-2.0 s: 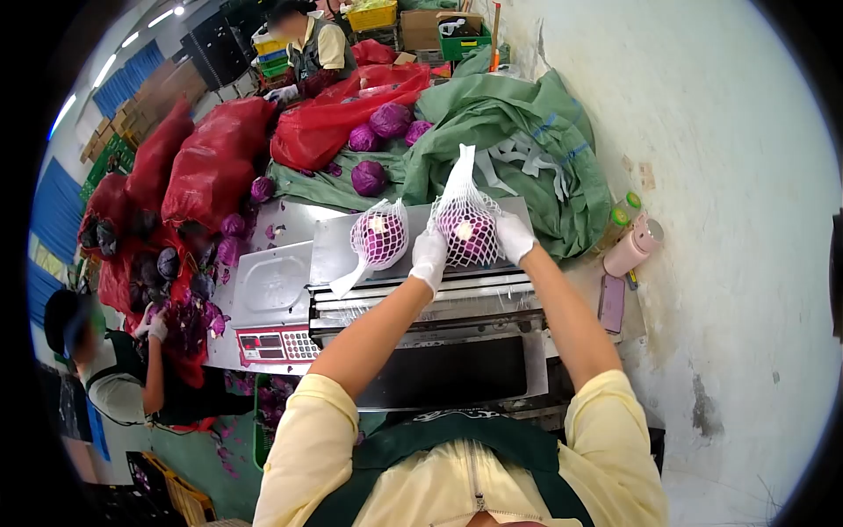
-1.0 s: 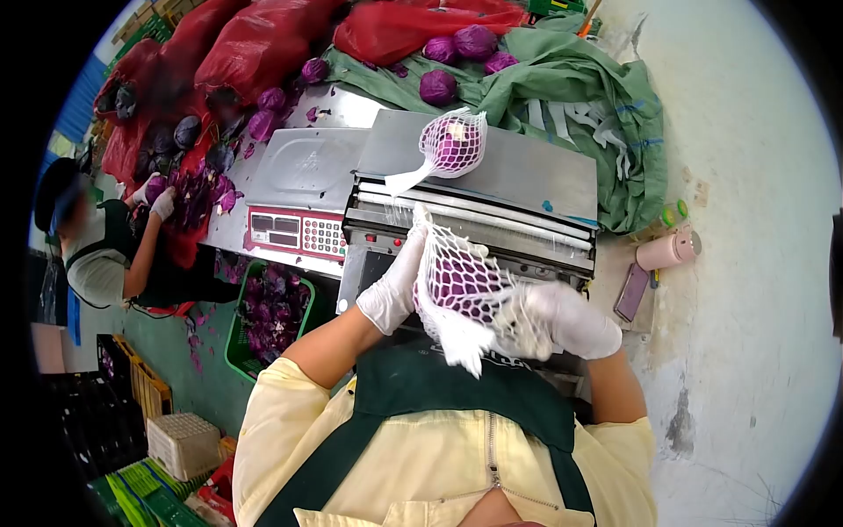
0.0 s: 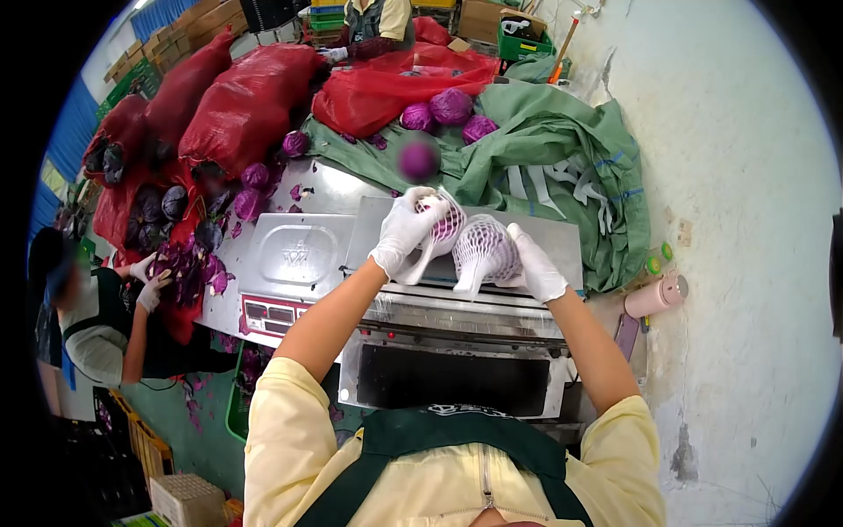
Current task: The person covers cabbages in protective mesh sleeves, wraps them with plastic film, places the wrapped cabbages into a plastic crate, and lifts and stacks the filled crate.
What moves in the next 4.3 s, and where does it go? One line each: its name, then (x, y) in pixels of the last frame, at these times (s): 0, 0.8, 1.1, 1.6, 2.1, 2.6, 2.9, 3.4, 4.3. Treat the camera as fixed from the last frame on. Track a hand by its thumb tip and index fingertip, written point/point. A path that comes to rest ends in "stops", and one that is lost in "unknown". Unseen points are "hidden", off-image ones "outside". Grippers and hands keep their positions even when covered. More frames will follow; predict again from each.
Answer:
purple cabbage in white mesh: (436, 224) (444, 243) (439, 239) (439, 239) (439, 239) (454, 245) (451, 246) (449, 217) (440, 369)
purple cabbage: (485, 248) (497, 249) (496, 251) (496, 251) (496, 251) (511, 256) (511, 256) (504, 217) (495, 381)
white foam mesh sleeve: (483, 252) (500, 252) (496, 253) (496, 253) (496, 253) (510, 256) (511, 256) (504, 217) (496, 379)
clear plastic film: hidden hidden (461, 301) (476, 304) (465, 232) (481, 256) (481, 253) (476, 223) (468, 373)
left hand: (442, 209)/(431, 198) (428, 201)/(438, 208) (362, 260)/(379, 239) (400, 292)/(408, 291) (395, 230)/(431, 207) (450, 221)/(450, 238) (421, 227)/(424, 197) (441, 248)/(446, 185) (390, 366)/(400, 370)
right hand: (516, 226)/(498, 239) (505, 216)/(494, 220) (562, 284)/(558, 257) (555, 315)/(558, 315) (539, 249)/(515, 227) (538, 252)/(510, 242) (551, 259)/(553, 222) (511, 255)/(521, 190) (538, 396)/(513, 394)

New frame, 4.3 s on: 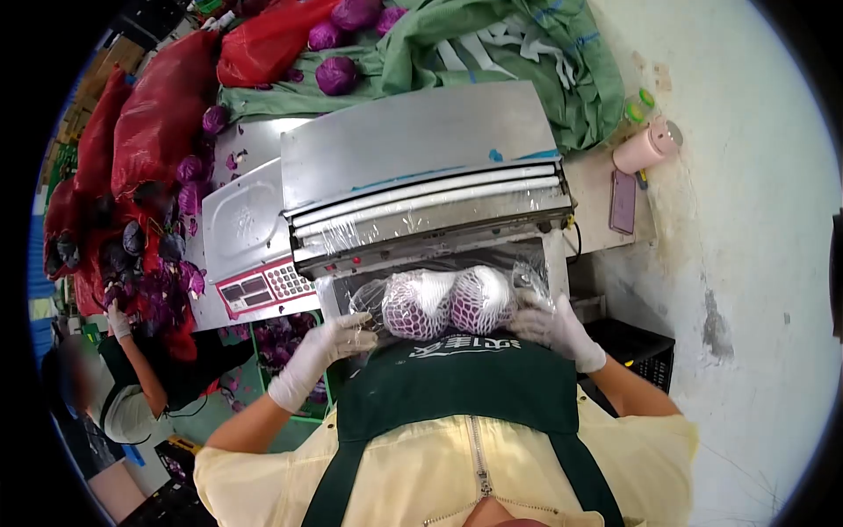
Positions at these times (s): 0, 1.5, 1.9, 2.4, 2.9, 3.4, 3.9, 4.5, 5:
purple cabbage in white mesh: (416, 304) (573, 395) (620, 367) (621, 368) (621, 368) hidden hidden hidden hidden
purple cabbage: (481, 300) (594, 394) (643, 357) (654, 365) hidden hidden hidden hidden hidden
white foam mesh sleeve: (481, 298) (594, 394) (643, 357) (654, 365) hidden hidden hidden hidden hidden
clear plastic film: (449, 298) (583, 392) (631, 362) (642, 371) hidden hidden hidden hidden hidden
left hand: (356, 322)/(373, 320) (570, 408)/(578, 396) (592, 346)/(585, 348) (445, 344)/(450, 328) (372, 289)/(381, 277) (421, 227)/(424, 218) (414, 216)/(416, 209) (394, 234)/(398, 227) (338, 281)/(351, 275)
right hand: (536, 305)/(509, 308) (616, 442)/(640, 382) (651, 367)/(643, 369) (681, 345)/(683, 351) (639, 244)/(642, 246) (652, 229)/(658, 238) (637, 207)/(657, 201) (626, 192)/(650, 179) (631, 206)/(652, 196)

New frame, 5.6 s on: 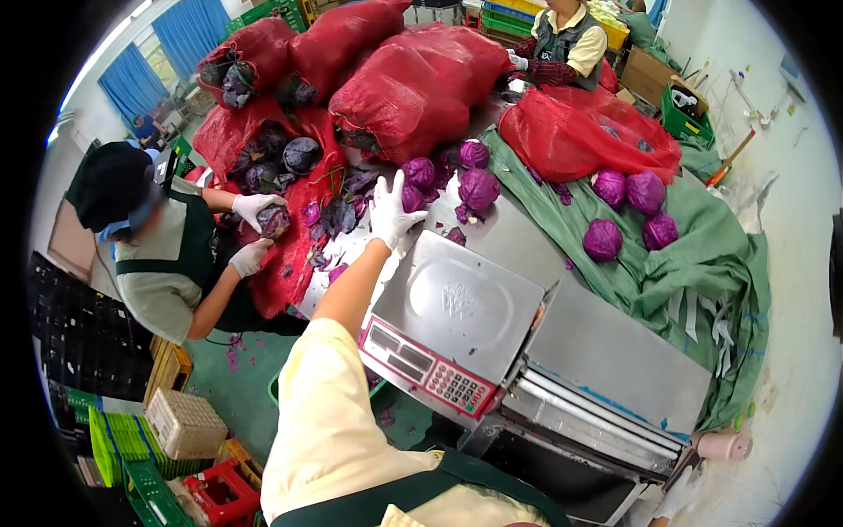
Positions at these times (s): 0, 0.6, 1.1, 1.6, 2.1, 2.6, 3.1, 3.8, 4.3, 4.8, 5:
purple cabbage: (408, 200) (433, 245) (469, 268) (459, 293) (459, 293) (459, 293) (459, 293) (457, 317) (513, 460) (655, 404) (646, 395)
white foam mesh sleeve: hidden hidden hidden (714, 295) (642, 492) outside (538, 434) (467, 300) (517, 449) (652, 403) (645, 395)
left hand: (422, 216)/(398, 173) (451, 259)/(414, 218) (506, 305)/(490, 249) (483, 321)/(465, 288) (651, 486)/(657, 466) (579, 507)/(584, 492) (461, 397)/(472, 393) (419, 301)/(437, 299) (467, 407)/(505, 414) (482, 323)/(459, 281) (433, 214)/(403, 178)
right hand: (693, 469)/(708, 468) (691, 438)/(703, 427) (732, 347)/(730, 339) (722, 299)/(717, 294) (656, 483)/(659, 478) (597, 505)/(597, 483) (509, 385)/(507, 373) (486, 293)/(476, 289) (568, 442)/(547, 433) (680, 389)/(663, 380) (675, 368)/(658, 363)

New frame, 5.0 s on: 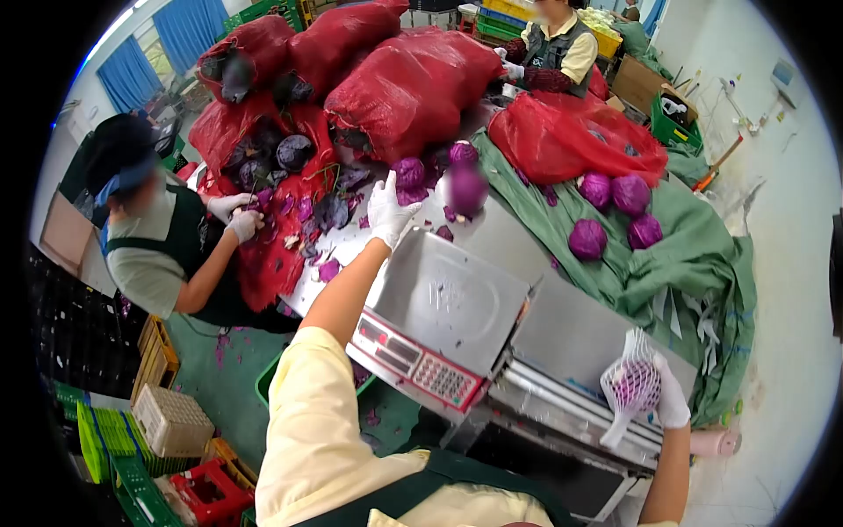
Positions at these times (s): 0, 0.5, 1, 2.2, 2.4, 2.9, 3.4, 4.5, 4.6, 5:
purple cabbage: (410, 173) (406, 164) (440, 250) (421, 291) (421, 291) (421, 291) (421, 291) (422, 410) (434, 418) (623, 483)
white foam mesh sleeve: hidden hidden hidden (761, 342) (712, 462) (601, 526) (456, 379) (413, 407) (434, 417) (630, 489)
left hand: (422, 207)/(394, 172) (419, 167)/(397, 146) (468, 261)/(444, 226) (473, 310)/(447, 280) (626, 434)/(632, 396) (577, 475)/(580, 453) (447, 421)/(457, 411) (386, 340)/(435, 361) (401, 355)/(437, 368) (623, 467)/(629, 407)
right hand: (660, 356)/(643, 352) (672, 355)/(684, 341) (711, 373)/(712, 360) (766, 346)/(769, 341) (720, 436)/(719, 432) (595, 472)/(585, 468) (490, 401)/(486, 389) (456, 396)/(451, 402) (486, 395)/(481, 399) (673, 482)/(647, 452)

